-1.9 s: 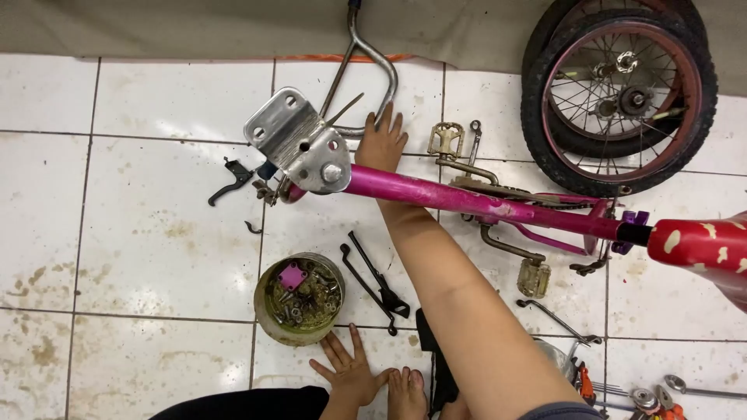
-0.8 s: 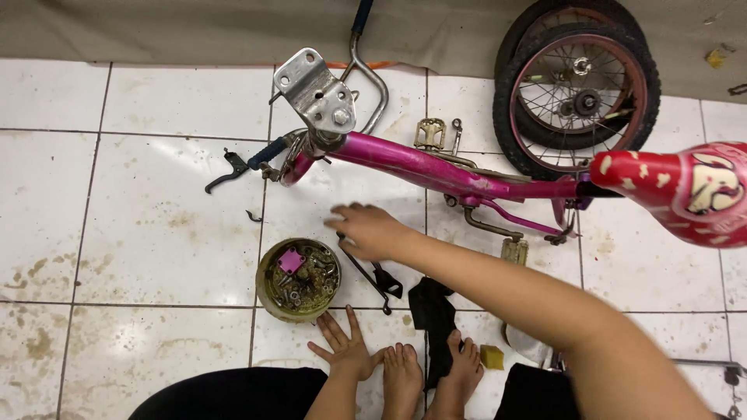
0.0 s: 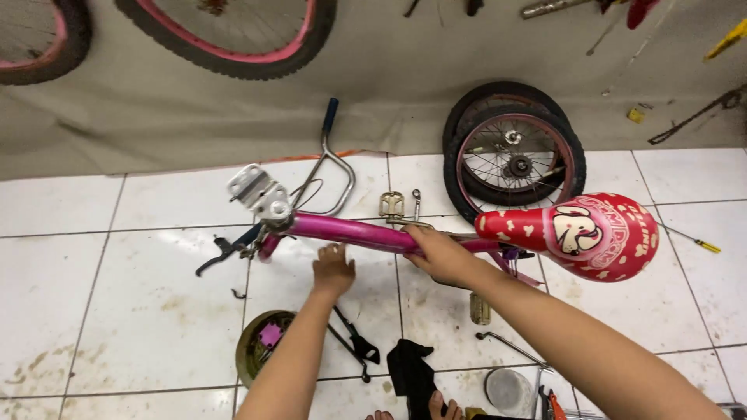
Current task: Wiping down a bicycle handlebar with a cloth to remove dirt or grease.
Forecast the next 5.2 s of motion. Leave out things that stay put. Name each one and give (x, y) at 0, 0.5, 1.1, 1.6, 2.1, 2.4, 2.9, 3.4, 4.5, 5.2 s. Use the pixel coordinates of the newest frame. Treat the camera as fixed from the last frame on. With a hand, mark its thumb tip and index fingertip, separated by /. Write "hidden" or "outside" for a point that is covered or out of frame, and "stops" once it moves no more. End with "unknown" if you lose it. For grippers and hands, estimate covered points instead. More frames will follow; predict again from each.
chrome handlebar with blue grips: (341, 198) (325, 192) (345, 236) (354, 271) (354, 324) (344, 380) outside hidden hidden hidden
pink bicycle frame with red saddle: (403, 241) (388, 234) (393, 233) (407, 251) (419, 250) (420, 238) (409, 256) (399, 243) (363, 241) (363, 241)
black brake lever with cable: (219, 252) (219, 252) (219, 252) (219, 252) (219, 252) (216, 324) (183, 366) (148, 349) (221, 362) (372, 315)
left hand: (356, 264)/(350, 251) (323, 236)/(318, 210) (336, 280)/(338, 249) (343, 296)/(344, 268) (346, 290)/(341, 281) (338, 305)/(328, 297) (291, 340)/(295, 343) (288, 351)/(291, 345) (316, 399)/(315, 393) (322, 408)/(337, 376)
right hand: (409, 257)/(405, 231) (388, 252)/(388, 232) (395, 252)/(406, 231) (410, 260)/(422, 238) (415, 256)/(435, 238) (413, 248)/(434, 232) (401, 267)/(417, 246) (400, 265)/(410, 243) outside/(336, 388) outside

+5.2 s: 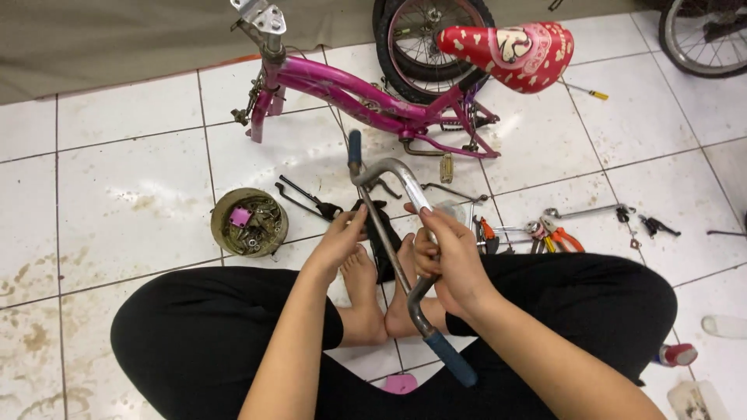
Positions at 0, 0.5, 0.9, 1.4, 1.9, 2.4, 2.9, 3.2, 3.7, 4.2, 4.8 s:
chrome handlebar with blue grips: (409, 239) (352, 223) (338, 246) (384, 247) (379, 246) (378, 244) stops
small yellow sponge: (428, 245) (428, 245) (431, 235) (434, 226) (437, 217) (437, 214) (441, 215) (439, 216) (440, 215) (440, 212) (440, 207)
left hand: (364, 202)/(364, 207) (311, 198)/(331, 224) (320, 203)/(338, 186) (323, 210)/(343, 199) (326, 208)/(347, 202) (328, 208)/(347, 201) (327, 207)/(345, 201) (327, 206)/(345, 201) (326, 208)/(344, 203) (326, 209)/(342, 202) (338, 206)/(354, 198)
right hand: (419, 209)/(405, 208) (419, 201)/(411, 203) (426, 261)/(417, 242) (427, 214)/(421, 205) (446, 226)/(444, 223) (443, 222)/(442, 213) (444, 221)/(441, 214) (446, 216)/(438, 212) (444, 219)/(439, 210) (444, 218)/(437, 217) (441, 212)/(440, 203)

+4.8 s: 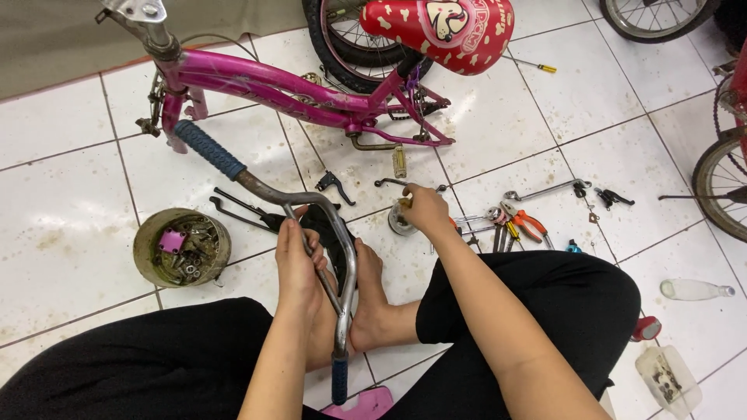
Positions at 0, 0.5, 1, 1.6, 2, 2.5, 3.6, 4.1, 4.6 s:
chrome handlebar with blue grips: (333, 254) (359, 263) (363, 268) (372, 270) (360, 264) (353, 266) (331, 255) (314, 250) (333, 254)
small yellow sponge: (405, 203) (342, 171) (345, 184) (338, 192) (334, 196) (330, 204) (361, 188) (353, 245) (356, 210)
left hand: (288, 220)/(306, 209) (349, 228)/(359, 220) (355, 229)/(358, 219) (346, 234)/(351, 222) (334, 224)/(341, 217) (322, 220)/(331, 212) (281, 212)/(299, 199) (275, 212)/(290, 197) (306, 216)/(325, 204)
right hand: (406, 209)/(405, 200) (346, 175)/(347, 159) (351, 197)/(342, 186) (351, 208)/(338, 214) (351, 201)/(338, 197) (343, 207)/(327, 198) (365, 202)/(357, 186) (345, 250)/(342, 242) (354, 211)/(347, 199)

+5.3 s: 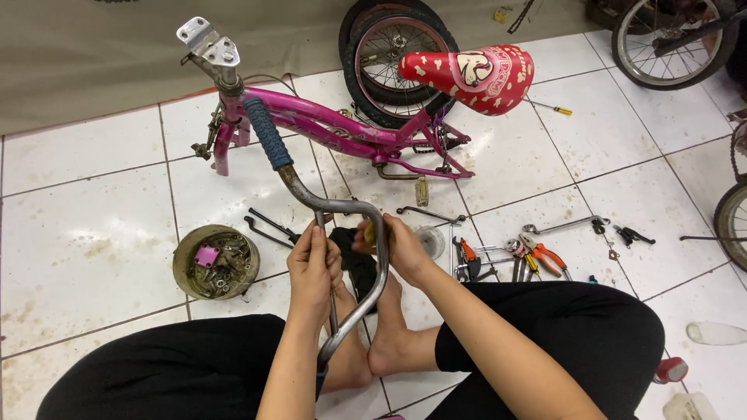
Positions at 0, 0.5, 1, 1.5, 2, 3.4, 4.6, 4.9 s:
chrome handlebar with blue grips: (356, 266) (362, 265) (348, 257) (358, 255) (358, 221) (354, 190) (410, 228) (406, 220)
small yellow sponge: (370, 234) (393, 216) (371, 242) (385, 242) hidden hidden (395, 230) (399, 219)
left hand: (315, 230)/(331, 216) (310, 227)/(327, 214) (275, 227)/(289, 214) (300, 224)/(313, 208) (325, 234)/(350, 218) (361, 256)/(354, 266) (385, 272)/(366, 286) (380, 265)/(359, 285)
right hand: (388, 214)/(363, 224) (412, 183)/(376, 208) (378, 201)/(362, 241) (386, 198)/(379, 241) (403, 178)/(407, 222) (372, 246)/(361, 244) (385, 230)/(383, 225) (376, 241)/(371, 235)

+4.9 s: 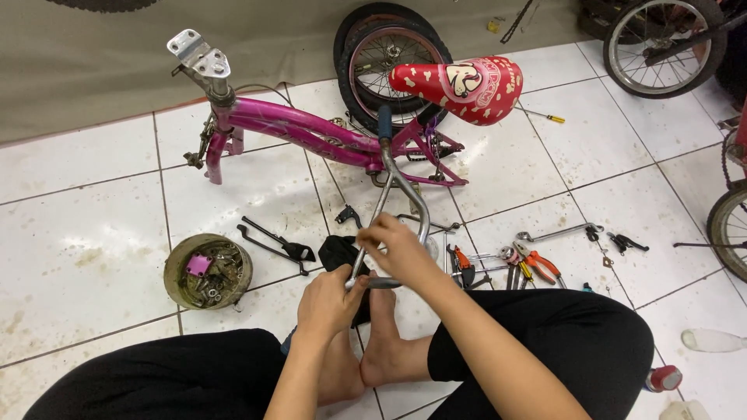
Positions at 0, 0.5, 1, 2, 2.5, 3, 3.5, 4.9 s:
chrome handlebar with blue grips: (394, 228) (392, 231) (393, 246) (393, 269) (383, 277) (372, 265) (365, 257) (363, 259)
small yellow sponge: (387, 226) (393, 209) (399, 192) (400, 184) (392, 208) (354, 261) (342, 261) (332, 285)
left hand: (368, 274)/(348, 294) (360, 272)/(343, 293) (371, 286)/(346, 301) (364, 320)/(337, 318) (357, 321)/(329, 315) (353, 314)/(326, 303) (354, 306)/(318, 246) (345, 310)/(312, 249)
right hand: (364, 249)/(359, 243) (358, 271)/(352, 264) (396, 199)/(394, 191) (403, 195)/(400, 184) (394, 216)/(388, 204) (358, 266)/(352, 259) (348, 270)/(340, 260) (341, 287)/(329, 282)

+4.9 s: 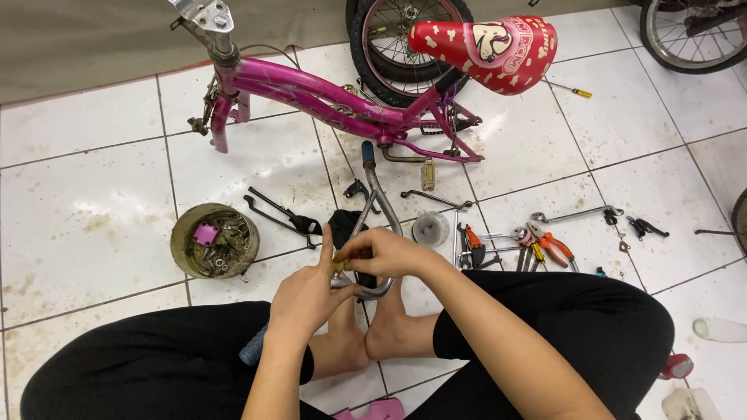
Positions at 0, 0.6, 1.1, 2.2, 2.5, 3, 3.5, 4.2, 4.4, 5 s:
chrome handlebar with blue grips: (373, 239) (375, 253) (363, 234) (370, 209) (376, 203) (375, 197) (377, 198) (383, 204) (390, 198) (372, 182)
small yellow sponge: (341, 265) (371, 218) (373, 251) (368, 247) (378, 238) (366, 238) (375, 237) (386, 242) (383, 238) (365, 230)
left hand: (354, 290)/(322, 227) (356, 296)/(329, 230) (356, 263)/(318, 229) (375, 279)/(368, 272) (374, 281)/(350, 256) (363, 285)/(340, 257) (362, 287)/(340, 256) (376, 259)/(364, 261) (376, 253)/(373, 265) (347, 247)/(367, 272)
right hand: (350, 267)/(339, 262) (376, 224)/(364, 217) (387, 263)/(370, 246) (375, 253)/(363, 246) (381, 246)/(376, 241) (373, 241)/(368, 237) (378, 241)/(375, 239) (381, 245)/(384, 240) (383, 244)/(384, 238) (371, 237)/(366, 229)

